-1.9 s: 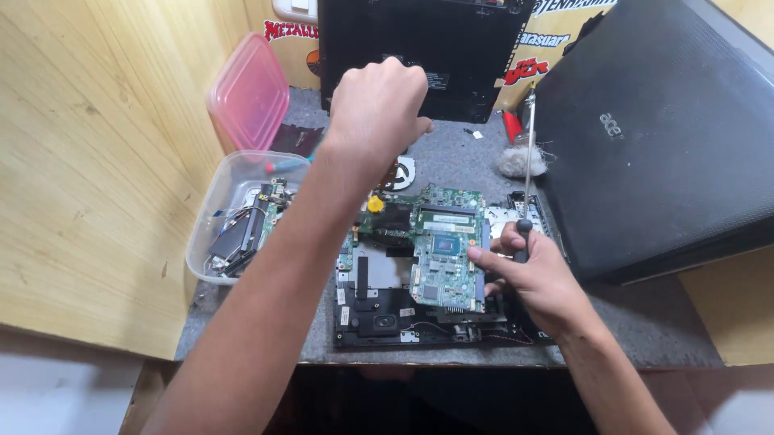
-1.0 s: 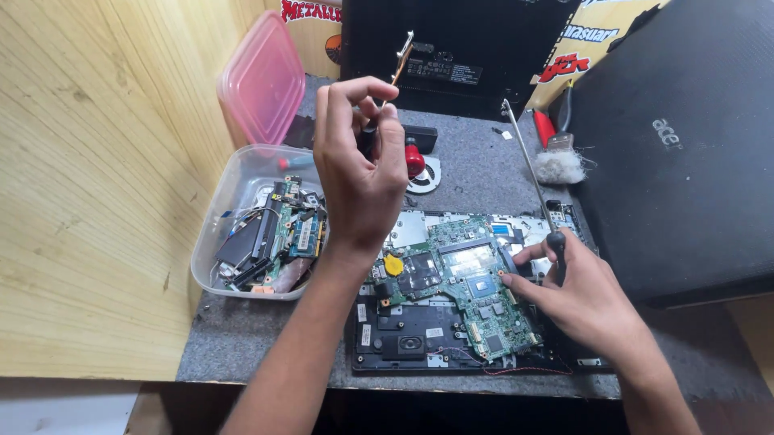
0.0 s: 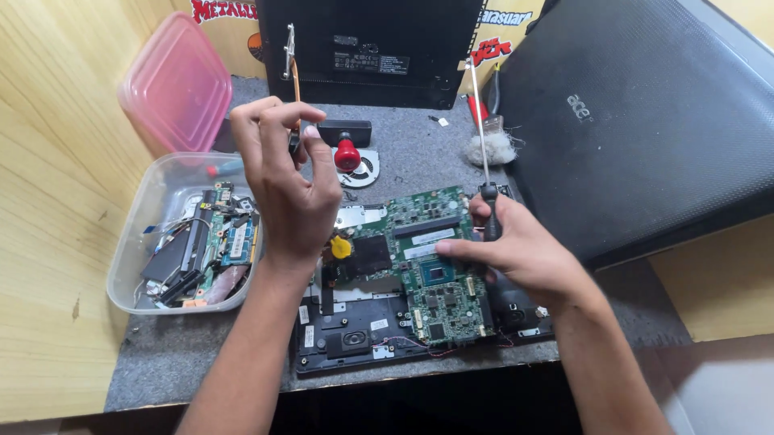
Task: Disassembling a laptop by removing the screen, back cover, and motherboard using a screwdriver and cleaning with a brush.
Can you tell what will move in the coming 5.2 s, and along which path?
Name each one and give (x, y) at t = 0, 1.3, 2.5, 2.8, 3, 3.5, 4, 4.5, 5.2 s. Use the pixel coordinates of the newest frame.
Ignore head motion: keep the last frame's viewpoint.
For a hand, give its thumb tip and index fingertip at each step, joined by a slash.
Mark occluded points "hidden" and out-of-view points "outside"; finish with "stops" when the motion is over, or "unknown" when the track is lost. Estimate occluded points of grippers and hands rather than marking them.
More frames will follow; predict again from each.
long black-handled screwdriver: (484, 157) outside (650, 272) (641, 274) (634, 276) (675, 276) (689, 272) (685, 271) (688, 258)
green motherboard: (423, 260) (658, 242) (493, 262) (487, 265) (491, 267) (497, 271) (494, 270) (502, 265) (427, 195)
copper heat pipe heatsink: (295, 82) (321, 136) (329, 155) stops
left hand: (307, 131)/(323, 121) (365, 180)/(372, 173) (467, 258)/(462, 258) (501, 310)/(468, 232) (493, 338)/(485, 242) (480, 336)/(494, 261) (476, 340)/(495, 251) (478, 329)/(503, 235) (424, 138)/(404, 76)
right hand: (438, 249)/(477, 222) (712, 226)/outside (574, 283)/(603, 310) (569, 286)/(597, 311) (568, 286)/(596, 310) (581, 283)/(607, 307) (589, 285)/(613, 309) (587, 283)/(611, 307) (591, 278)/(614, 302)

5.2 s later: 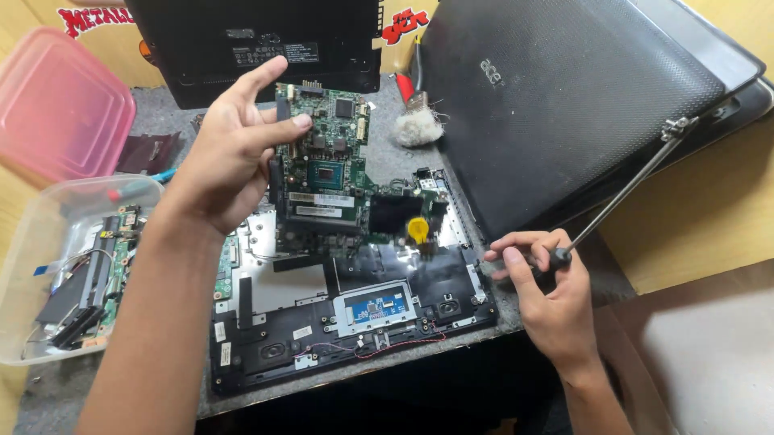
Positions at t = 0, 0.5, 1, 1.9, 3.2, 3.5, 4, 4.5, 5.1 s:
long black-handled screwdriver: (599, 217) (537, 219) (565, 208) (551, 209) (532, 212) (511, 210) (524, 198) stops
green motherboard: (335, 187) (394, 216) (414, 216) (404, 229) (377, 225) (432, 258) stops
left hand: (311, 129)/(289, 64) (421, 156)/(430, 136) (448, 180)/(452, 163) (437, 185)/(445, 169) (304, 244)/(282, 206) (377, 298)/(344, 274) (406, 316)/(357, 252) (405, 316)/(357, 253) (410, 321)/(354, 255)
right hand: (511, 250)/(535, 272) (506, 257)/(502, 279) (523, 247)/(527, 279) (517, 252)/(513, 281) (501, 259)/(507, 283) (478, 266)/(518, 285) (481, 253)/(525, 271) stops

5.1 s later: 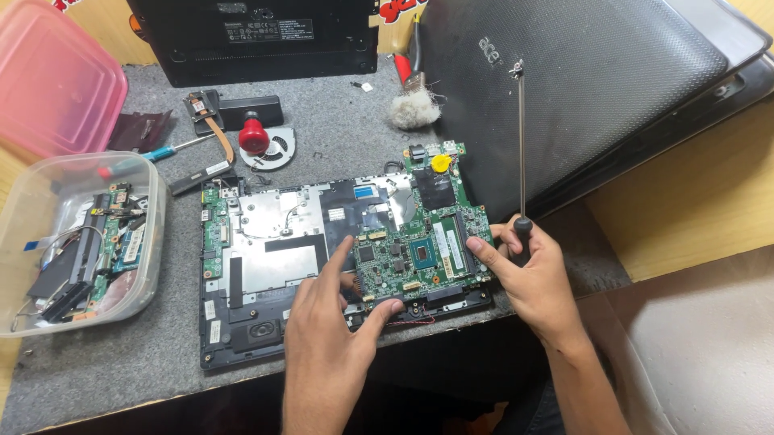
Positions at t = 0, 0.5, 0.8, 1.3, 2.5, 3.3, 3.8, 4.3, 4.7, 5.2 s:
long black-handled screwdriver: (522, 181) (594, 169) (684, 165) (662, 148) (683, 222) (638, 170) (490, 150) (352, 149) (335, 175) (326, 182)
green motherboard: (427, 244) (443, 219) (500, 196) (469, 204) (522, 218) (470, 247) (365, 254) (310, 238) (296, 247) (292, 253)
open laptop chassis: (345, 265) (345, 265) (346, 270) (332, 318) (350, 175) (300, 235) (330, 224) (309, 221) stops
left hand: (399, 302)/(344, 236) (406, 295)/(332, 201) (404, 350)/(343, 259) (288, 358)/(332, 314) (270, 127)/(243, 119) (266, 192)/(262, 137) (320, 145)/(317, 129) (322, 275)/(277, 200) (295, 314)/(271, 249) (287, 316)/(266, 256)
right hand: (472, 240)/(519, 254) (508, 228)/(555, 259) (568, 205)/(612, 249) (545, 203)/(593, 247) (609, 206)/(651, 259) (545, 223)/(587, 256) (427, 217)/(466, 243) (343, 213)/(381, 229) (339, 220)/(350, 220) (344, 222)/(359, 218)

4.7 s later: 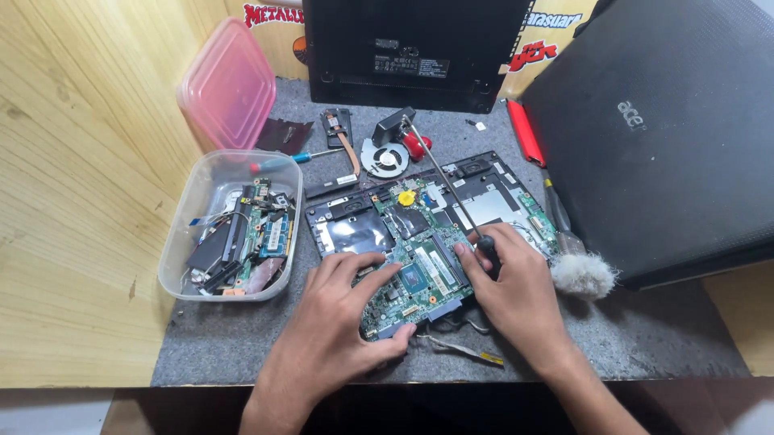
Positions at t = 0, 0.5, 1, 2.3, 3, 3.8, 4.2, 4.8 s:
long black-handled screwdriver: (461, 205) (447, 209) (476, 199) (466, 214) (461, 213) (471, 200) (476, 194) (480, 192)
green motherboard: (416, 266) (410, 271) (415, 266) (408, 261) (409, 261) (403, 259) stops
left hand: (409, 330)/(398, 264) (402, 330)/(393, 270) (407, 331)/(398, 270) (391, 326)/(388, 278) (386, 323)/(384, 264) (339, 297)/(350, 248) (343, 299)/(355, 256) (285, 325)/(319, 319)
right hand: (458, 249)/(466, 250) (459, 251)/(473, 249) (458, 255)/(473, 252) (462, 257)/(469, 252) (466, 253)/(471, 255) (464, 247)/(486, 258) (467, 248)/(499, 265) (469, 243)/(475, 247)

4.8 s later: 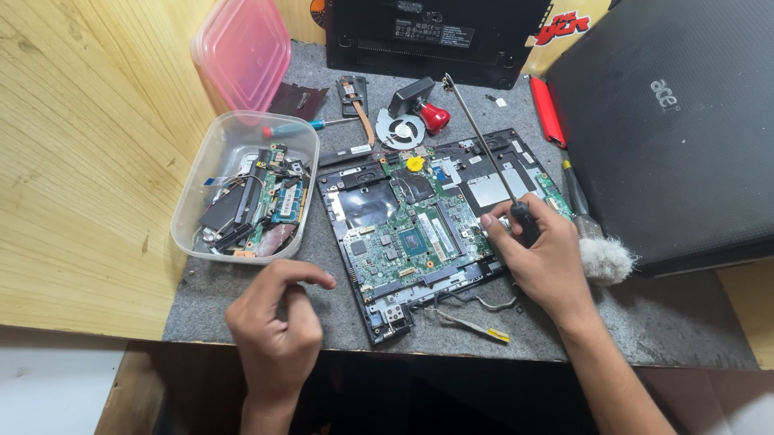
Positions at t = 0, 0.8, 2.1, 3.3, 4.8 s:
long black-handled screwdriver: (498, 169) (531, 155) (534, 160) (590, 151) (482, 190)
green motherboard: (415, 232) (420, 232) (396, 190) (449, 203) (431, 214)
left hand: (296, 290)/(331, 285) (405, 296)/(405, 217) (389, 120)/(397, 49) (433, 265)/(406, 174) (438, 250)/(432, 191)
right hand: (484, 221)/(490, 225) (509, 208)/(535, 231) (504, 221)/(528, 236) (527, 197)/(559, 209) (464, 252)/(497, 255)

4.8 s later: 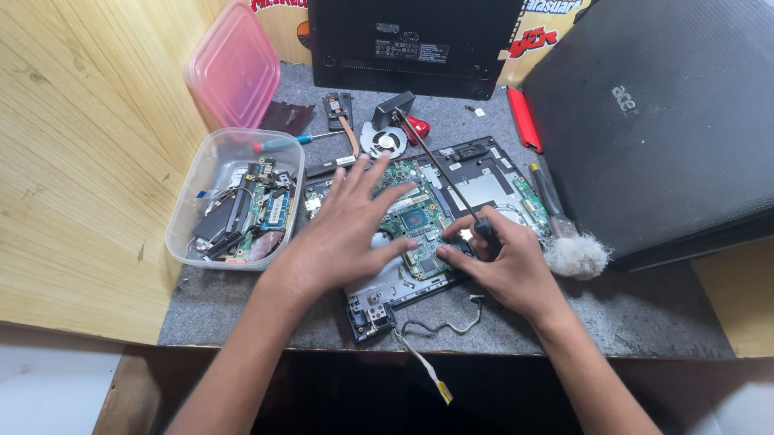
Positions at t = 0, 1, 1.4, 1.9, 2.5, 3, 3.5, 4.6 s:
long black-handled screwdriver: (457, 193) (537, 156) (537, 153) (534, 151) (533, 157) (536, 160) (513, 159) (539, 214)
green motherboard: (409, 217) (401, 211) (404, 202) (406, 213) (409, 213) (413, 206) (410, 216) (410, 216)
left hand: (415, 251)/(409, 196) (443, 266)/(448, 227) (445, 273)/(465, 252) (446, 266)/(465, 263) (442, 277)/(459, 273) (470, 267)/(459, 202) (448, 259)/(407, 177) (398, 261)/(333, 217)
right hand: (443, 253)/(474, 254) (492, 214)/(516, 229) (498, 211)/(518, 226) (500, 211)/(521, 227) (498, 212)/(518, 227) (502, 215)/(523, 229) (488, 224)/(510, 237) (534, 255)/(534, 295)

